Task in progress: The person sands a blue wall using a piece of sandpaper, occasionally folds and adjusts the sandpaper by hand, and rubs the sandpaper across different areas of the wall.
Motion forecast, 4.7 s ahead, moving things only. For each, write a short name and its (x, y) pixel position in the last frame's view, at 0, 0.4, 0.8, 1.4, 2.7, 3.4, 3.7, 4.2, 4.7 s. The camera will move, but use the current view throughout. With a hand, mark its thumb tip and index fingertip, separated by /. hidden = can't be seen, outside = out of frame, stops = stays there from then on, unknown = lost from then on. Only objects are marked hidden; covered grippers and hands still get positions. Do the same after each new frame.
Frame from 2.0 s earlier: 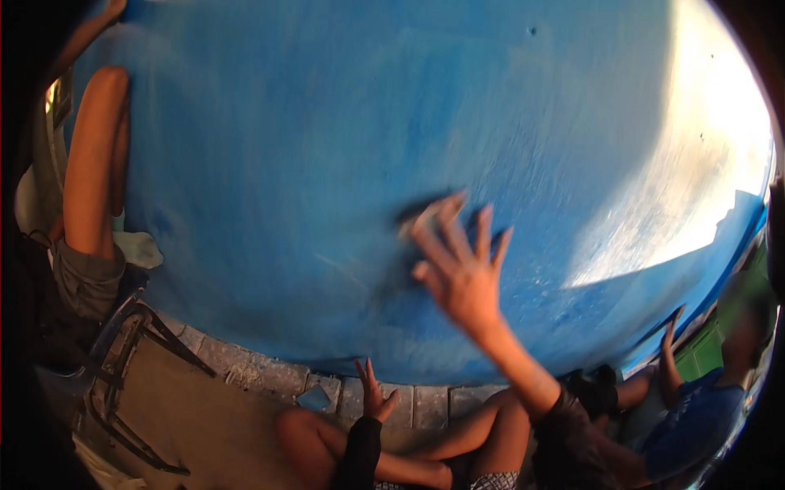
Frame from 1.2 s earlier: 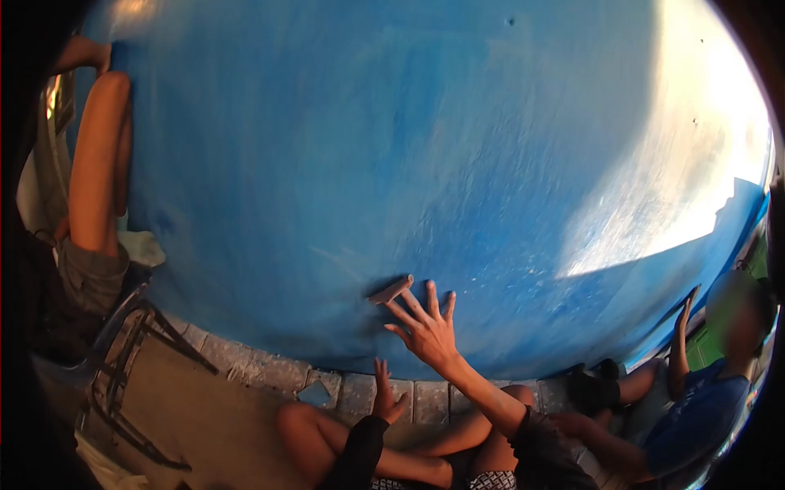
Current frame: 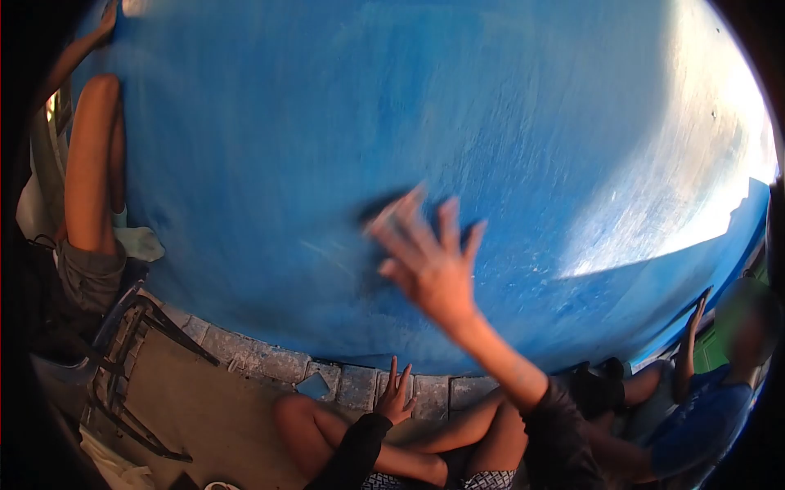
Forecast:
folded brown sandpaper: (395, 211) (402, 211) (369, 249) (514, 146) (523, 133) (419, 236) (419, 209) (404, 211) (407, 207)
left hand: (415, 398)/(409, 365) (403, 401)/(389, 367) (401, 395)/(381, 361) (404, 393)/(384, 361) (143, 23)/(139, 12) (416, 387)/(412, 371) (405, 268)/(400, 230) (388, 241)/(383, 200) (375, 265)/(351, 219)
right hand: (390, 269)/(384, 226) (412, 256)/(398, 217) (370, 297)/(363, 261) (462, 196)/(482, 159) (472, 178)/(496, 146) (414, 278)/(419, 254) (423, 237)/(416, 213) (418, 241)/(403, 220) (420, 228)/(399, 200)

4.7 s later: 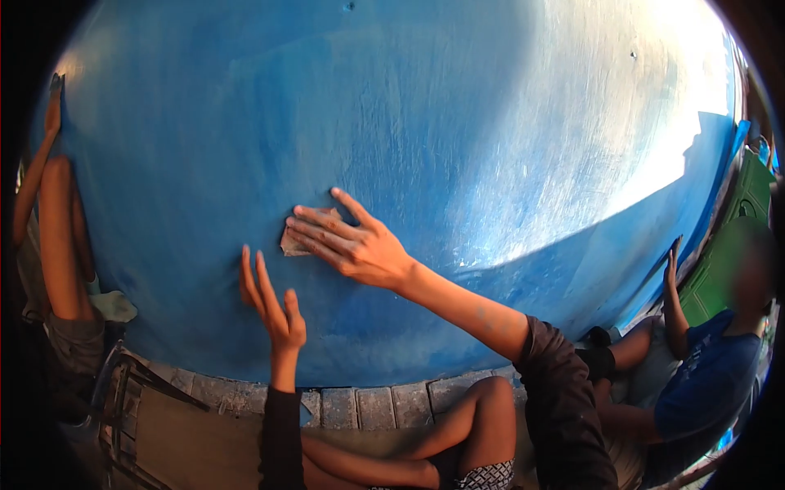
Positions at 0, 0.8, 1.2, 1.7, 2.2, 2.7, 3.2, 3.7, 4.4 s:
folded brown sandpaper: (307, 233) (308, 236) (316, 175) (330, 191) (325, 229) (355, 217) (337, 243) (394, 160) (331, 227)
left hand: (290, 292)/(263, 254) (312, 370)/(287, 361) (308, 377)/(287, 368) (318, 373)/(291, 365) (328, 363)/(289, 352) (347, 361)/(300, 341) (342, 363)/(300, 343) stops
right hand: (325, 250)/(297, 228) (332, 251)/(311, 230) (343, 198)/(318, 170) (362, 206)/(332, 190) (356, 240)/(325, 224) (377, 228)/(355, 210) (364, 255)/(341, 239) (426, 179)/(396, 152) (362, 241)/(336, 217)

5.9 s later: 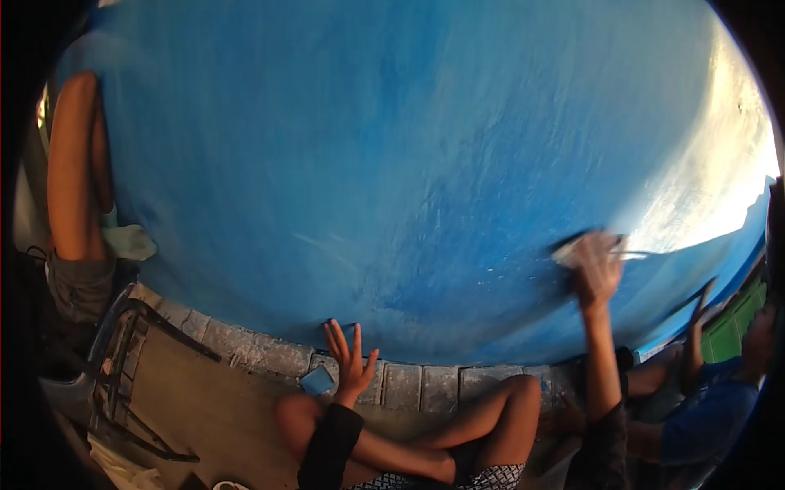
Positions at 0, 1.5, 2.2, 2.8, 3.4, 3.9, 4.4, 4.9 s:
folded brown sandpaper: (574, 251) (547, 156) (463, 184) (380, 320) (612, 174) (461, 336) (464, 340) (489, 319)
left hand: (375, 349)/(357, 325) (376, 348)/(358, 325) (370, 349)/(357, 328) (362, 355)/(348, 333) (365, 352)/(349, 331) (364, 355)/(347, 332) (364, 359)/(349, 341) (381, 369)/(356, 341)
right hand: (589, 254)/(580, 237) (560, 176)/(548, 155) (509, 200)/(479, 171) (400, 333)/(374, 321) (603, 200)/(606, 175) (449, 355)/(456, 339) (455, 360)/(460, 343) (474, 338)/(483, 319)

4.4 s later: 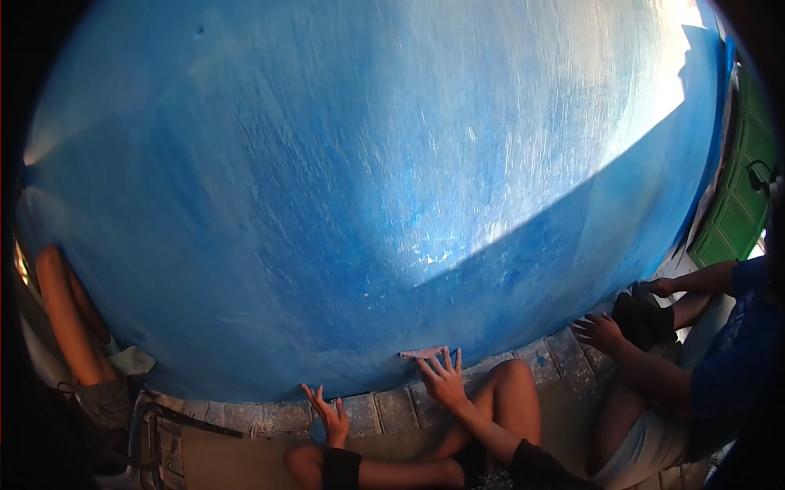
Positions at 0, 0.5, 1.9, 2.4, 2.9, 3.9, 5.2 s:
folded brown sandpaper: (423, 353) (425, 328) (275, 121) (264, 169) (312, 304) (445, 407) (418, 413)
left hand: (338, 398)/(319, 386) (361, 402)/(328, 385) (360, 406)/(325, 382) (359, 407)/(324, 384) (357, 408)/(324, 384) (420, 403)/(418, 392) (413, 414)/(415, 413)
right hand: (422, 373)/(418, 357) (420, 350)/(417, 331) (277, 209)/(269, 155) (264, 243)/(256, 192) (298, 316)/(303, 294) (443, 405)/(443, 407) (421, 413)/(418, 408)

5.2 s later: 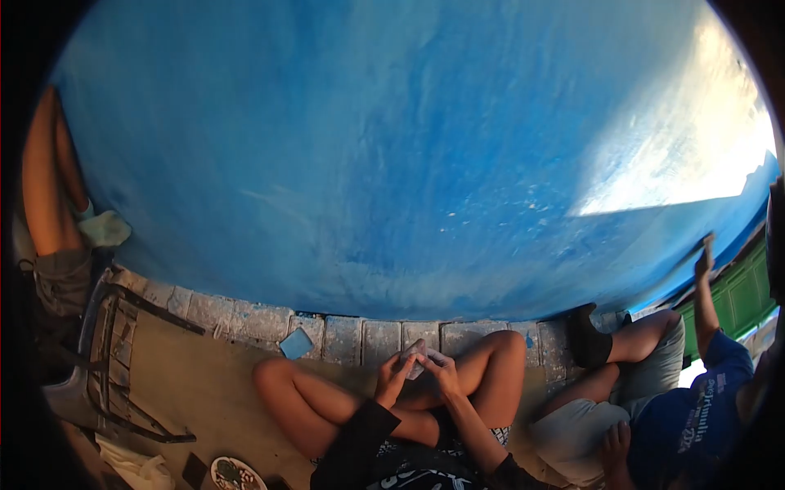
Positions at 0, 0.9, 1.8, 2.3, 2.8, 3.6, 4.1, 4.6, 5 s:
folded brown sandpaper: (415, 356) (416, 352) (480, 223) (485, 232) (439, 264) (621, 151) (612, 124) (402, 338) (421, 345)
left hand: (411, 357)/(411, 356) (410, 350)/(405, 339) (409, 356)/(420, 358) (426, 360)/(428, 359) (407, 357)/(414, 358) (425, 359)/(432, 352) (375, 359)/(394, 356) (464, 329)/(466, 291) (527, 247)/(526, 208)
right hand: (420, 358)/(416, 351) (420, 346)/(413, 351) (490, 222)/(493, 201) (509, 219)/(506, 200) (471, 252)/(439, 245) (602, 167)/(601, 144) (606, 151)/(612, 123) (405, 351)/(397, 331) (420, 353)/(419, 341)

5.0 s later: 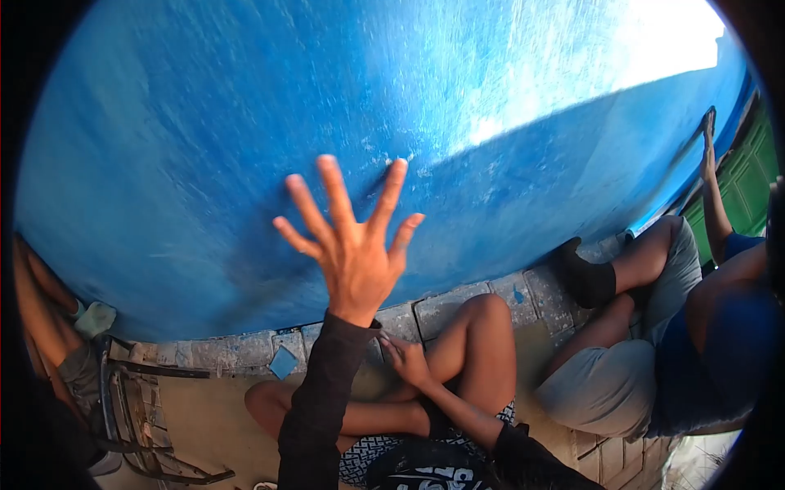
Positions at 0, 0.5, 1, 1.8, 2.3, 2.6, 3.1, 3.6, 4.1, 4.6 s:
folded brown sandpaper: (383, 337) (511, 202) (286, 256) (301, 185) (294, 109) (260, 243) (210, 249) (222, 265) (196, 241) (149, 25)
left hand: (412, 213)/(389, 165) (311, 258)/(285, 224) (280, 339)/(267, 328) (282, 341)/(299, 322) (279, 347)/(299, 325) (281, 341)/(301, 327) (271, 330)/(282, 318) (284, 337)/(304, 325) (286, 335)/(298, 325) (293, 340)/(298, 332)
right hand: (383, 345)/(380, 333) (497, 223)/(505, 193) (312, 249)/(284, 233) (324, 192)/(295, 172) (300, 141)/(263, 116) (285, 233)/(257, 221) (240, 225)/(205, 222) (249, 242)/(210, 241) (225, 212)/(189, 219) (188, 68)/(145, 74)

